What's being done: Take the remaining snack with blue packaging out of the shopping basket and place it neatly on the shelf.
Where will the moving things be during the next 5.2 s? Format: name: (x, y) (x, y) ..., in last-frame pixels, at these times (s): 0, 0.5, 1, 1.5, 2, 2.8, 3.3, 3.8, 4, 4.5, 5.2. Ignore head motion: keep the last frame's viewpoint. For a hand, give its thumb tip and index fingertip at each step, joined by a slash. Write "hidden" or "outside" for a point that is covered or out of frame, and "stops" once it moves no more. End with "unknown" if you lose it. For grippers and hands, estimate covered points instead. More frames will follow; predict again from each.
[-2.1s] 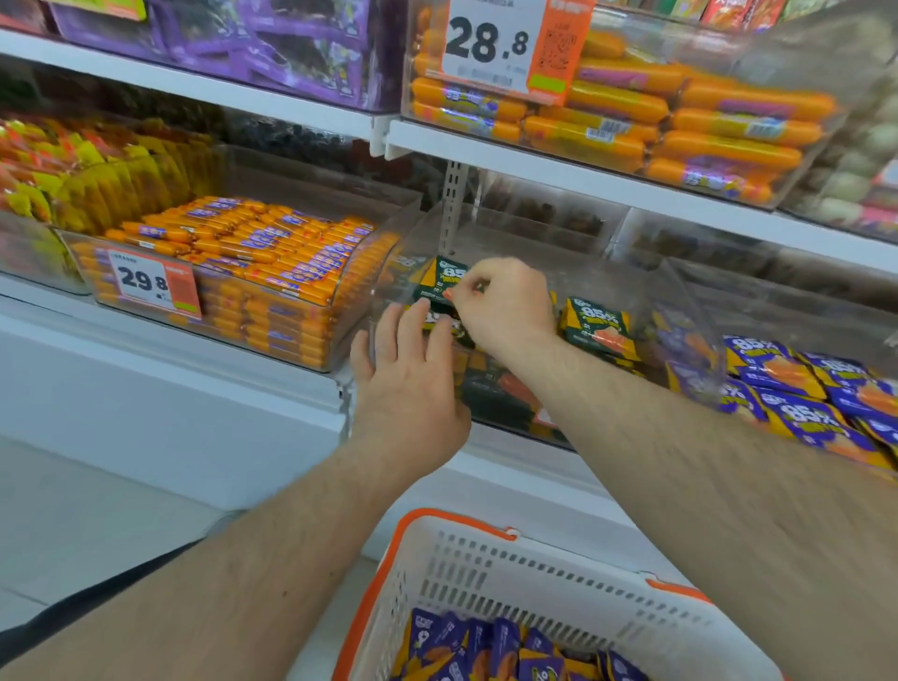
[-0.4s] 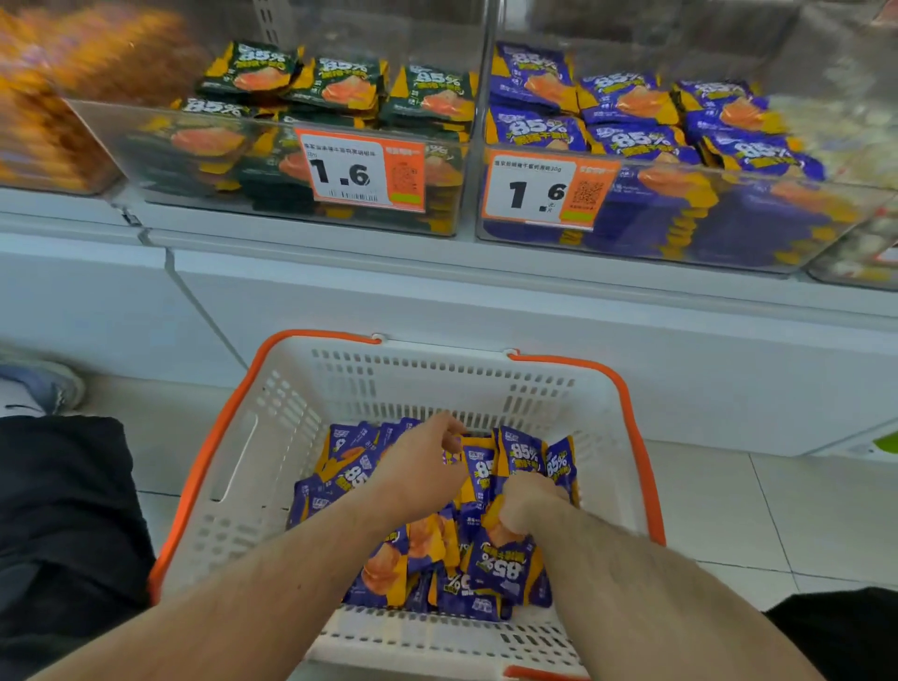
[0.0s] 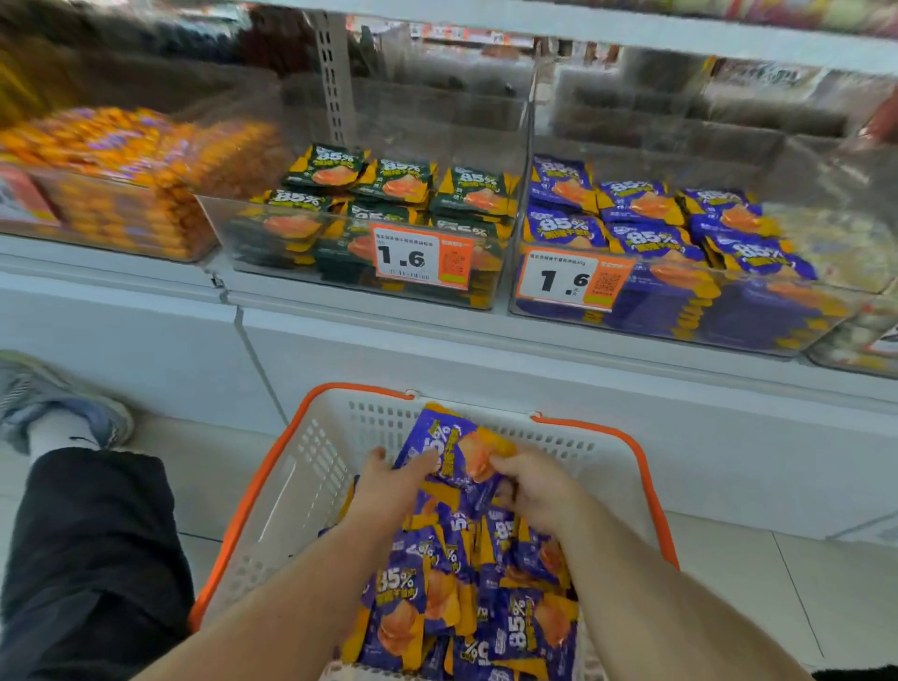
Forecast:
blue and yellow 85% snack packet: (456, 451) (486, 353) (610, 276) (716, 200) (671, 161) (619, 198) (635, 196) stops
blue and yellow 85% snack packet: hidden hidden hidden hidden hidden hidden hidden hidden hidden (531, 539) (522, 386)
left hand: (441, 449)/(392, 447) (467, 344)/(470, 328) (573, 285)/(585, 260) (582, 163)/(565, 117) (533, 202)/(542, 143) (533, 199)/(542, 130) (561, 193)/(556, 132) (484, 456)/(501, 429) (461, 493)/(478, 471) (462, 504)/(467, 492) (529, 404)/(531, 385)
right hand: (483, 464)/(480, 464) (478, 397)/(518, 329) (540, 351)/(592, 282) (653, 248)/(694, 213) (639, 173)/(663, 190) (623, 192)/(623, 183) (663, 124)/(641, 155) (533, 493)/(540, 519) (524, 598)/(543, 603) (514, 511)/(539, 537) (520, 449)/(548, 395)

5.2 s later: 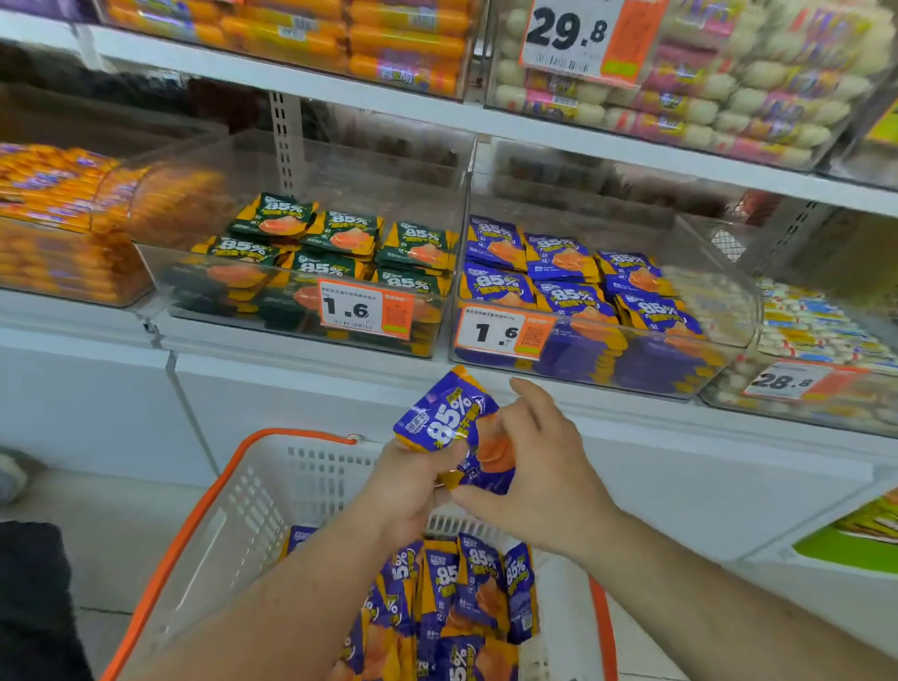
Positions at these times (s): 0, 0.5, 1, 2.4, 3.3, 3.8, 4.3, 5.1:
blue and yellow 85% snack packet: (460, 431) (562, 322) (626, 243) (632, 267) stops
blue and yellow 85% snack packet: hidden hidden hidden (494, 578) (481, 572) (412, 526) (450, 429) (500, 280)
left hand: (466, 449)/(468, 430) (567, 334)/(575, 311) (565, 265)/(526, 240) (498, 423)/(499, 388) (412, 542)/(421, 516) (410, 495)/(446, 522) (449, 449)/(452, 417) (468, 357)/(457, 268)
right hand: (456, 494)/(483, 441) (536, 379)/(575, 332) (606, 250)/(641, 244) (536, 352)/(543, 383) (435, 636)/(469, 600) (390, 576)/(424, 553) (468, 421)/(494, 371) (518, 277)/(529, 264)

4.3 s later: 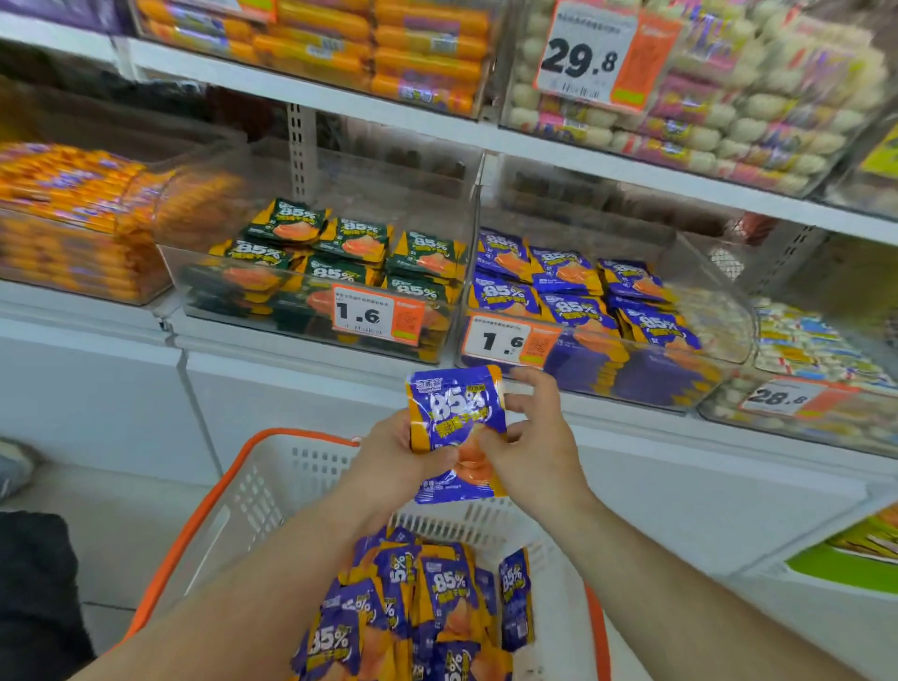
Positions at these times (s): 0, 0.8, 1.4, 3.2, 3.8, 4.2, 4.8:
blue and yellow 85% snack packet: (457, 433) (506, 291) stops
blue and yellow 85% snack packet: hidden hidden hidden (443, 453) (602, 311) (587, 295) (571, 302)
left hand: (454, 453)/(458, 422) (475, 364)/(467, 278) (470, 374)/(473, 285) (431, 482)/(448, 465) (509, 362)/(509, 306) (473, 382)/(492, 310) (482, 360)/(501, 290)
right hand: (474, 426)/(500, 378) (524, 289)/(535, 276) (521, 292)/(519, 275) (444, 463)/(455, 468) (608, 320)/(620, 296) (578, 287)/(605, 294) (554, 322)/(591, 327)

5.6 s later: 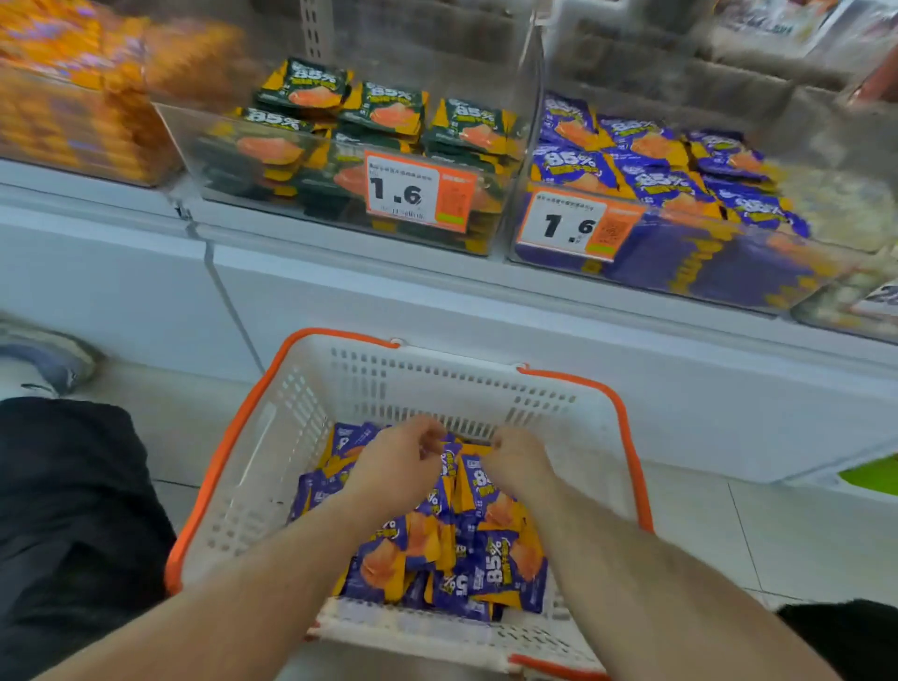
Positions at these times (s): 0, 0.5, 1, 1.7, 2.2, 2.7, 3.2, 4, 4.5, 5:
blue and yellow 85% snack packet: (488, 489) (488, 489) (498, 444) (598, 262) (739, 150) (730, 154) stops
left hand: (433, 450)/(447, 430) (436, 468)/(445, 459) (453, 418)/(442, 405) (589, 275)/(606, 247) (656, 253)/(661, 170) (662, 251)/(662, 169) (662, 253)/(663, 169) (581, 344)/(583, 267) (446, 444)/(450, 409) (444, 458)/(450, 428)
right hand: (501, 460)/(500, 463) (501, 557)/(500, 505) (511, 426)/(511, 428) (566, 314)/(607, 235) (735, 169)/(777, 123) (732, 193)/(737, 189) (736, 213)/(739, 209) (635, 238)/(630, 245) (490, 501)/(503, 501) (493, 494)/(512, 486)

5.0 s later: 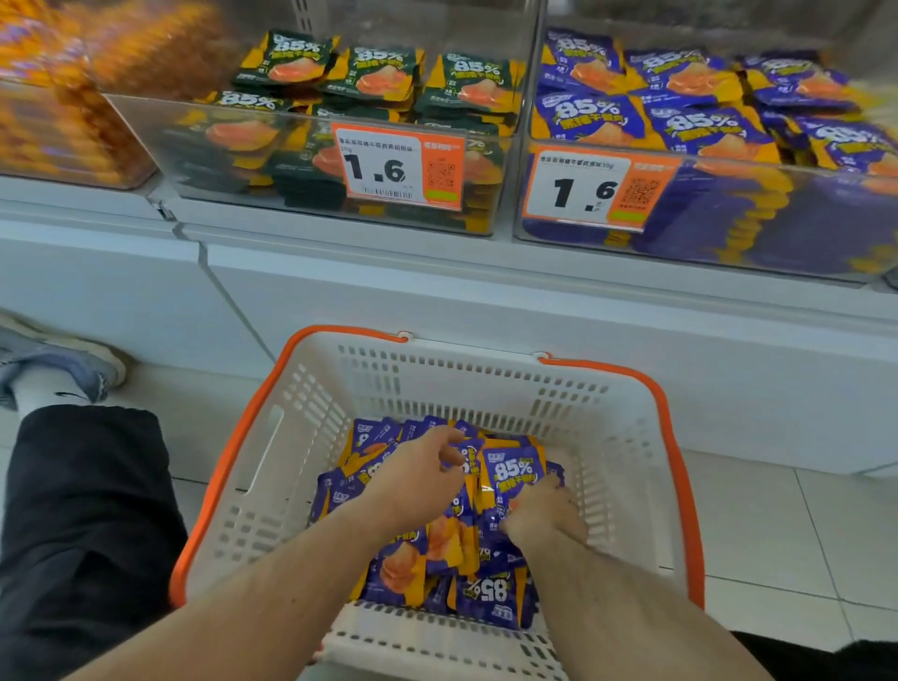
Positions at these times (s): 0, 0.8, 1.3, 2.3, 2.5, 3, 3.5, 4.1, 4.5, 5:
blue and yellow 85% snack packet: (511, 480) (507, 343) (692, 50) (583, 57) (582, 54) (588, 62) stops
blue and yellow 85% snack packet: hidden (502, 521) (502, 521) (502, 521) (502, 521) (502, 521) (507, 503) (507, 484) (494, 414) (488, 268)
left hand: (456, 463)/(464, 429) (480, 334)/(484, 330) (560, 47)/outside (548, 102)/outside (552, 92)/outside (504, 280)/(518, 227) (442, 430)/(456, 405) (444, 449)/(456, 429) (447, 418)/(415, 416) (460, 304)/(468, 276)
right hand: (517, 495)/(539, 485) (538, 336)/(559, 296) (740, 84)/(758, 22) (563, 57)/(608, 77) (594, 27)/(620, 36) (572, 223)/(560, 239) (515, 520)/(537, 522) (526, 496)/(518, 495) (526, 429)/(509, 430) (450, 366)/(504, 271)

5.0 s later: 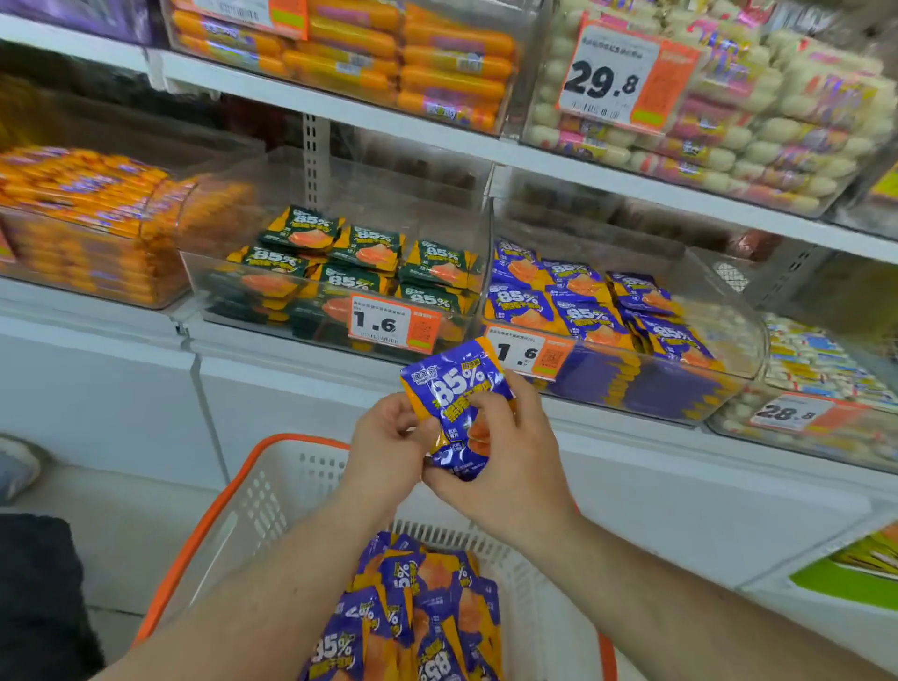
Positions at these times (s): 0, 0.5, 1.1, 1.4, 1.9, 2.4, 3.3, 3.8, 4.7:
blue and yellow 85% snack packet: (460, 404) (590, 303) (572, 258) (566, 266) (567, 266) (581, 278) stops
blue and yellow 85% snack packet: hidden hidden hidden hidden hidden hidden (444, 652) (459, 584) (467, 378)
left hand: (431, 425)/(438, 404) (507, 306)/(507, 292) (499, 292)/(489, 227) (504, 293)/(488, 222) (503, 295)/(493, 226) (484, 332)/(501, 298) (378, 550)/(389, 526) (407, 550)/(415, 518) (468, 400)/(470, 375)
right hand: (426, 472)/(465, 404) (541, 363)/(587, 316) (549, 267)/(581, 262) (540, 279)/(573, 266) (549, 263)/(579, 258) (522, 294)/(516, 301) (445, 628)/(448, 619) (478, 537)/(462, 531) (452, 433)/(482, 359)

